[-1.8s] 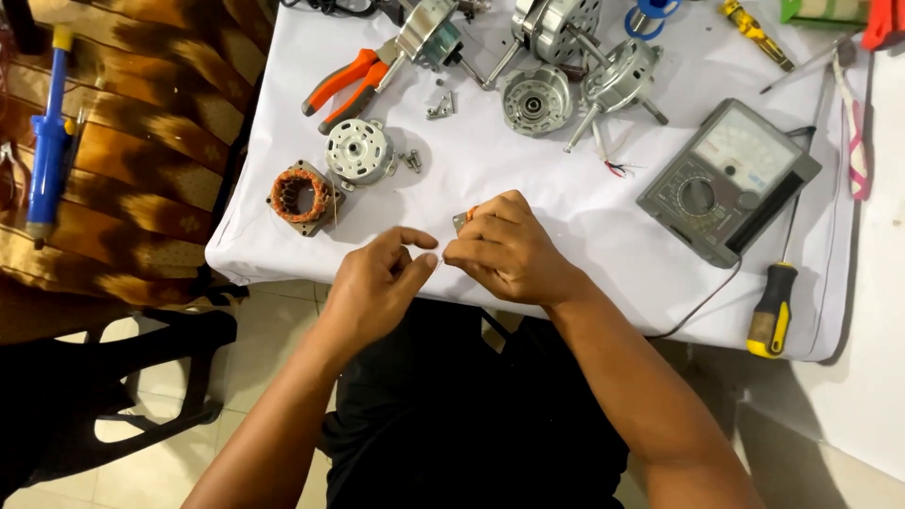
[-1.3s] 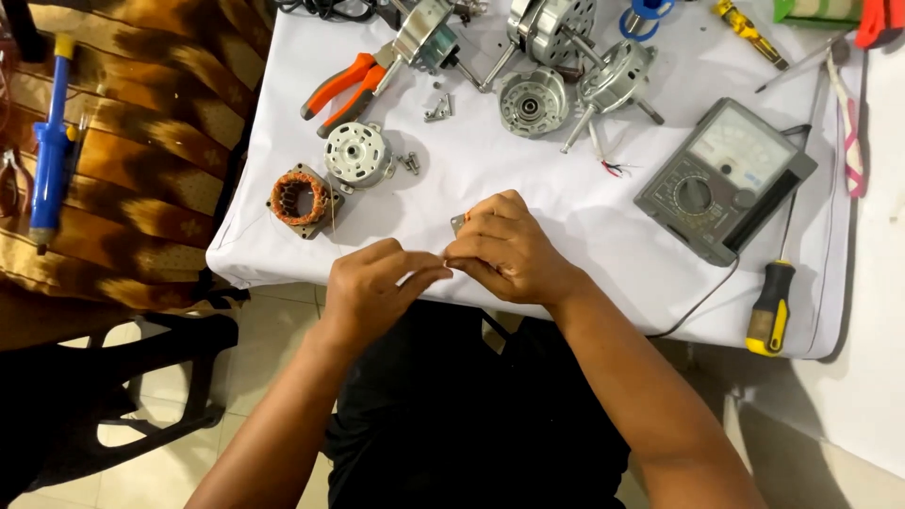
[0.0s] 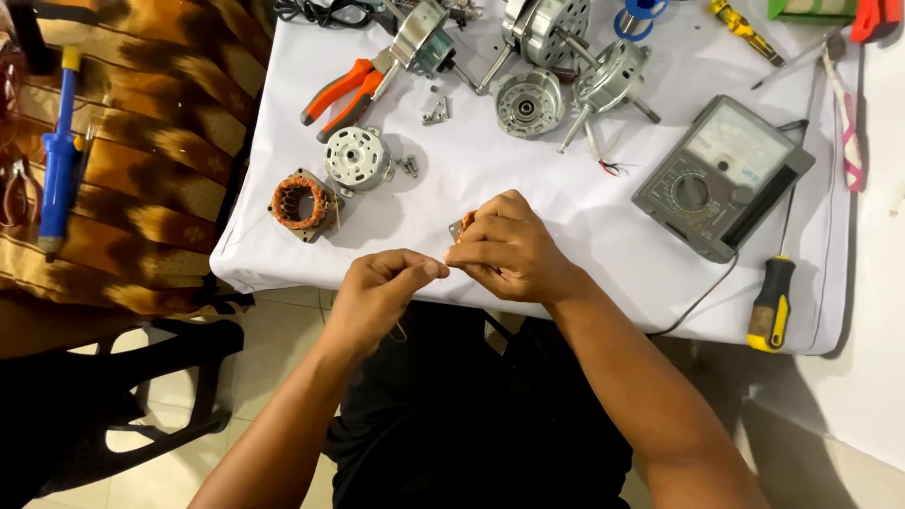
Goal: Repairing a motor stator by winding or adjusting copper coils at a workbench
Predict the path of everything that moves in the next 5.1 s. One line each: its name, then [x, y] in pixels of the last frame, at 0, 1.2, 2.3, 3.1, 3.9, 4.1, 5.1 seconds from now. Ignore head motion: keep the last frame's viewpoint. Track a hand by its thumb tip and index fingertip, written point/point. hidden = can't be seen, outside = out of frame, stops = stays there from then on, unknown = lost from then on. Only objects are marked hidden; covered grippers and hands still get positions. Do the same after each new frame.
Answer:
thin pale winding wire: [444, 267] [446, 260] [424, 301] [441, 261] [423, 303] [447, 259] [448, 255]

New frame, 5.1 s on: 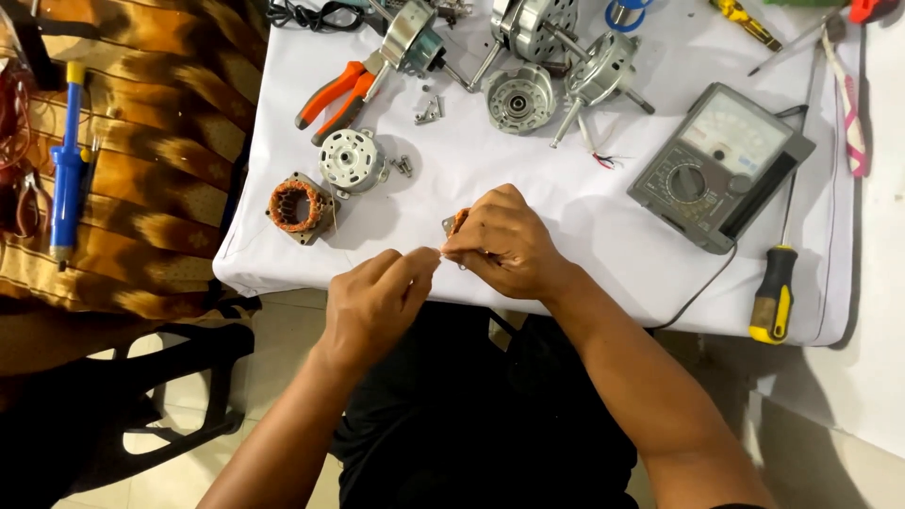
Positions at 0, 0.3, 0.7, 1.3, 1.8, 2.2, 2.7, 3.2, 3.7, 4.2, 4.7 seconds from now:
small copper-wound stator: [468, 230] [468, 230] [469, 229] [464, 229] [468, 240] [470, 242] [477, 240] [497, 220] [481, 228] [481, 228] [494, 215]
thin pale winding wire: [440, 254] [439, 262] [431, 309] [438, 312] [421, 267] [369, 292] [382, 237] [407, 137] outside [623, 77] [769, 46]
left hand: [431, 261]/[427, 265] [434, 264]/[431, 266] [435, 265]/[418, 275] [435, 263]/[437, 270] [394, 289]/[409, 290] [283, 329]/[302, 341] [188, 218]/[125, 279] unknown
right hand: [444, 251]/[440, 250] [444, 250]/[440, 253] [443, 251]/[438, 251] [443, 250]/[440, 255] [437, 271]/[440, 211] [444, 274]/[438, 219] [459, 277]/[450, 217] [509, 266]/[484, 176] outside/[676, 29] unknown

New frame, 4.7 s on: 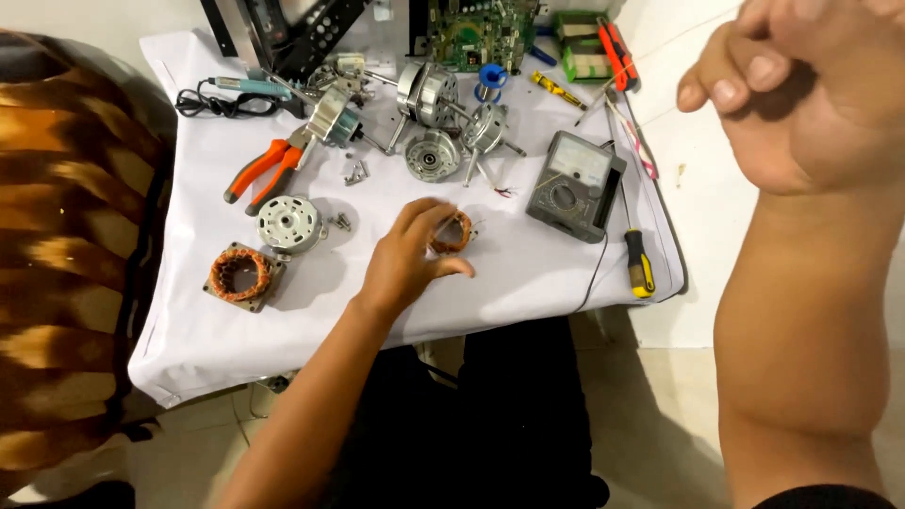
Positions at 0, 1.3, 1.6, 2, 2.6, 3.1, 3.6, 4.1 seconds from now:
thin pale winding wire: [622, 71] [501, 330] [502, 313] [492, 280] [473, 213] [487, 213] [476, 217] [474, 218]
left hand: [466, 275]/[446, 208] [491, 338]/[491, 330] [490, 316]/[489, 310] [484, 286]/[477, 281] [453, 228]/[440, 197] [424, 215]/[424, 211] [422, 218]/[425, 213] [427, 214]/[433, 209]
right hand: [784, 2]/[754, 30] [511, 340]/[504, 326] [508, 331]/[507, 288] [510, 290]/[504, 284] [484, 217]/[483, 220] [510, 215]/[508, 219] [494, 213]/[499, 224] [492, 220]/[496, 228]

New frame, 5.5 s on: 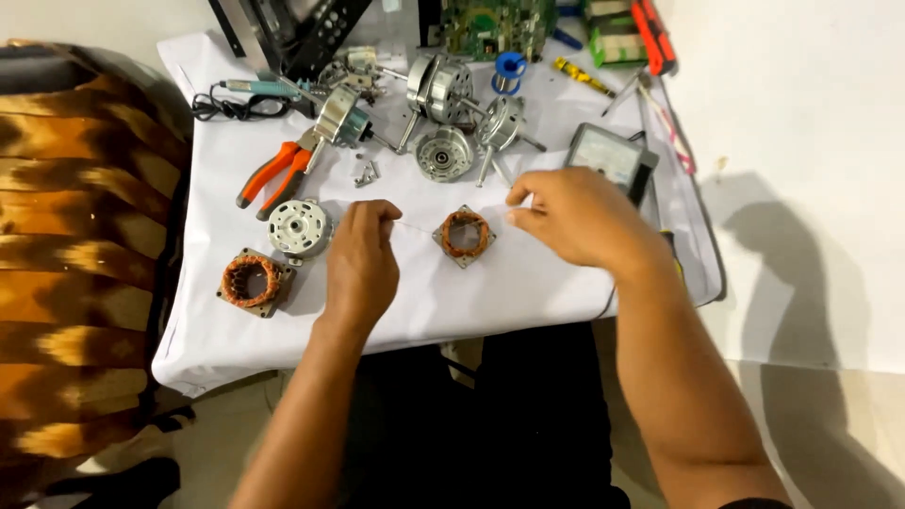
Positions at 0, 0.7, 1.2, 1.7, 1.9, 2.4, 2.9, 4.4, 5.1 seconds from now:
small copper-wound stator: [464, 236] [464, 236] [464, 236] [464, 236] [464, 236] [464, 236] [464, 236] [461, 259] [458, 254]
thin pale winding wire: [420, 229] [467, 176] [471, 153] [457, 187] [456, 202] [490, 235] hidden hidden hidden
left hand: [386, 220]/[394, 214] [431, 216]/[444, 203] [437, 205]/[449, 192] [425, 231]/[426, 226] [416, 239]/[420, 235] [433, 254]/[436, 199] [431, 250]/[417, 246] [439, 255]/[424, 248] [251, 117]/[251, 148]
right hand: [515, 212]/[510, 204] [535, 95]/outside [507, 94]/[520, 99] [465, 99]/[474, 103] [463, 115]/[466, 91] [420, 124]/[366, 53] [446, 88]/[528, 59] [440, 275]/[442, 247] [454, 283]/[449, 271]

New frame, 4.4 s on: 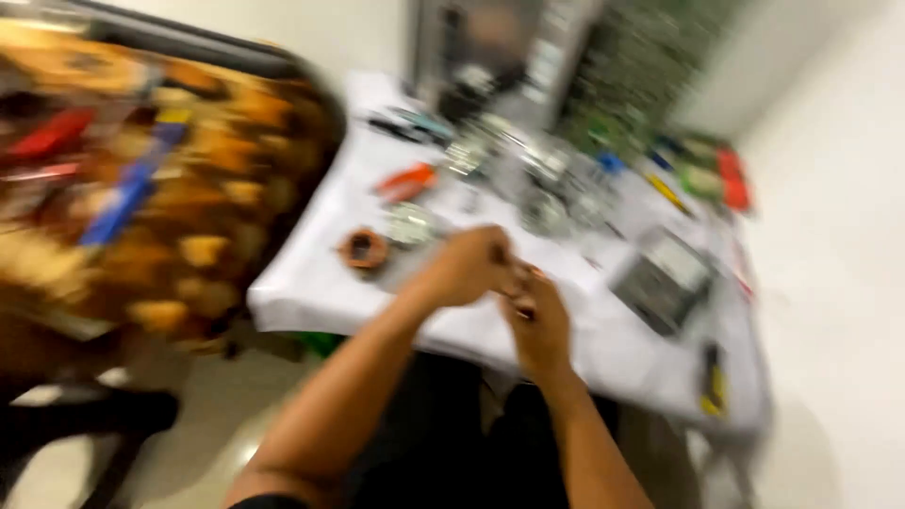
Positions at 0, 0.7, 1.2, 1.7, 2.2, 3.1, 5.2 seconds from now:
thin pale winding wire: hidden hidden [525, 240] [577, 299] [634, 336] [689, 230] [505, 186]
left hand: [515, 274]/[503, 266] [420, 129]/[411, 149] [518, 184]/[505, 207] [560, 208]/[582, 195] [558, 238]/[577, 245] [558, 266]/[567, 272] [544, 253]/[540, 262]
right hand: [504, 296]/[513, 274] [515, 305]/[513, 294] [549, 309]/[551, 301] [590, 324]/[590, 314] [633, 332]/[636, 318] [740, 228]/[734, 194] unknown

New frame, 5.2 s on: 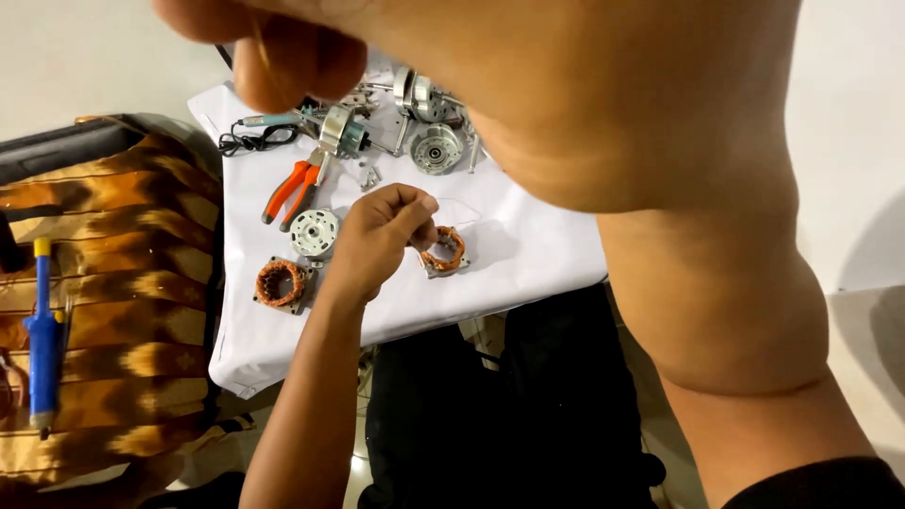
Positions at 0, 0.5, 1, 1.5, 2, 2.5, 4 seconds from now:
thin pale winding wire: [353, 156] [409, 207] [491, 294] [543, 349] [492, 283] [477, 270] hidden
left hand: [430, 202]/[434, 210] [431, 189]/[440, 198] [451, 253]/[453, 235] [433, 299]/[452, 269] [453, 272]/[451, 273] [455, 274]/[450, 265] [460, 277]/[462, 272]

